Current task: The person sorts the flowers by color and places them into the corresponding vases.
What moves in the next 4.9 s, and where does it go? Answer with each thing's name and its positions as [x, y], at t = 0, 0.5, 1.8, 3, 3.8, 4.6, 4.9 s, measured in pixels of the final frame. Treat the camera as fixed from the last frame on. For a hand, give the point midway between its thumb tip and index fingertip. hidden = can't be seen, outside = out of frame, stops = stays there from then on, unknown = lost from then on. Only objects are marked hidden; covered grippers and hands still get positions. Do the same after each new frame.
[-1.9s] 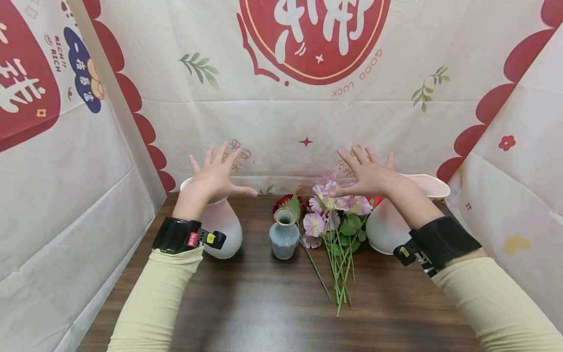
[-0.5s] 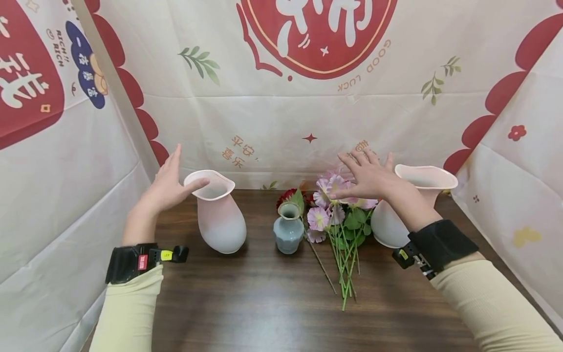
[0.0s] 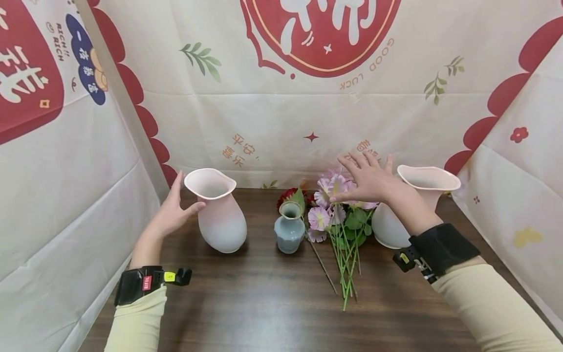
left hand: [202, 185] [214, 196] [218, 204] unknown
right hand: [344, 177] [337, 181] [332, 211] [318, 238] stops

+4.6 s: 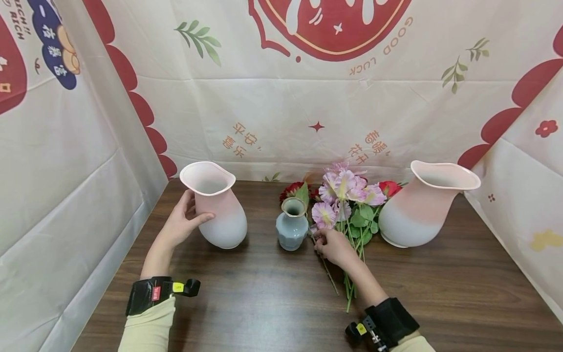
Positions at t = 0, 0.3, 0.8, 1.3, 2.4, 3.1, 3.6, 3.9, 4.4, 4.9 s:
red flower with green leaves: [301, 194] [301, 193] [303, 194] [303, 193] [327, 170] [334, 132] [318, 105] [296, 81] [274, 59] [231, 49]
right hand: [325, 241] [324, 241] [322, 241] [321, 238] [339, 216] [334, 191] [310, 171] [289, 152] [264, 133] [232, 124]

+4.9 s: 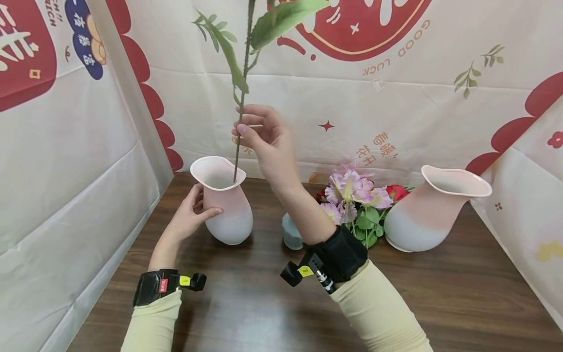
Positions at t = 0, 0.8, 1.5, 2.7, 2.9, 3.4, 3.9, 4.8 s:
red flower with green leaves: [249, 44] [209, 163] [210, 158] stops
right hand: [248, 118] [246, 158] [287, 166] [322, 181] [327, 186] [335, 196] [340, 203] [347, 209]

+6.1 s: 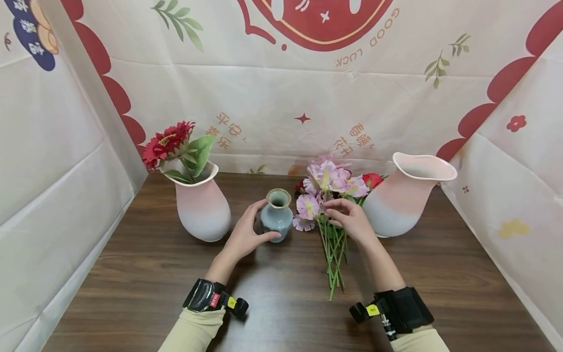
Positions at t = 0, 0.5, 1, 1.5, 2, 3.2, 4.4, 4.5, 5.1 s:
pink iris flower: [326, 178] [326, 178] [326, 178] [317, 179] [324, 173] [334, 109] [292, 108] [290, 108] [271, 171]
right hand: [334, 207] [339, 209] [333, 214] [330, 218] [334, 212] [328, 161] [292, 158] [291, 159] [309, 192]

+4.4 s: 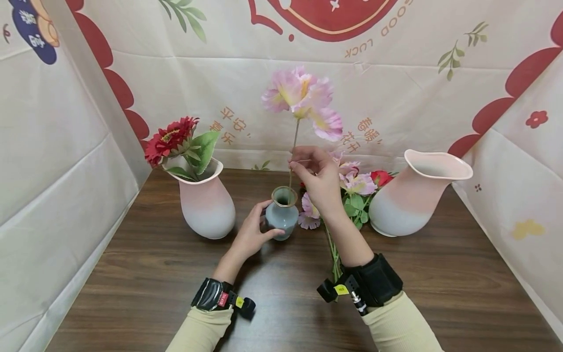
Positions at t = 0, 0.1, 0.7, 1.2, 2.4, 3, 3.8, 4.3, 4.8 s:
pink iris flower: [301, 106] [299, 105] [282, 176] stops
pink iris flower: [310, 209] [310, 209] [310, 209] [310, 209] [310, 209] [315, 209] [324, 199] [334, 183] [340, 164]
right hand: [301, 158] [299, 159] [316, 192] [332, 202] [337, 227] [337, 228] [336, 221] [341, 209] [342, 191]

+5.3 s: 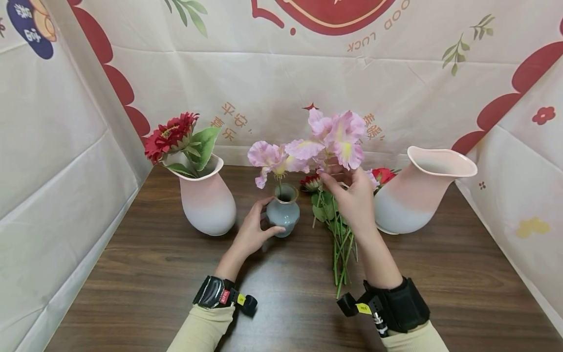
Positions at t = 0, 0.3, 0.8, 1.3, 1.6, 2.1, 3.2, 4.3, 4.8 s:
pink iris flower: [333, 141] [322, 134] [309, 123] [298, 124] [288, 131] [279, 142] [281, 196] stops
right hand: [333, 169] [324, 162] [310, 151] [301, 151] [295, 156] [290, 163] [318, 185] [340, 194] [345, 201]

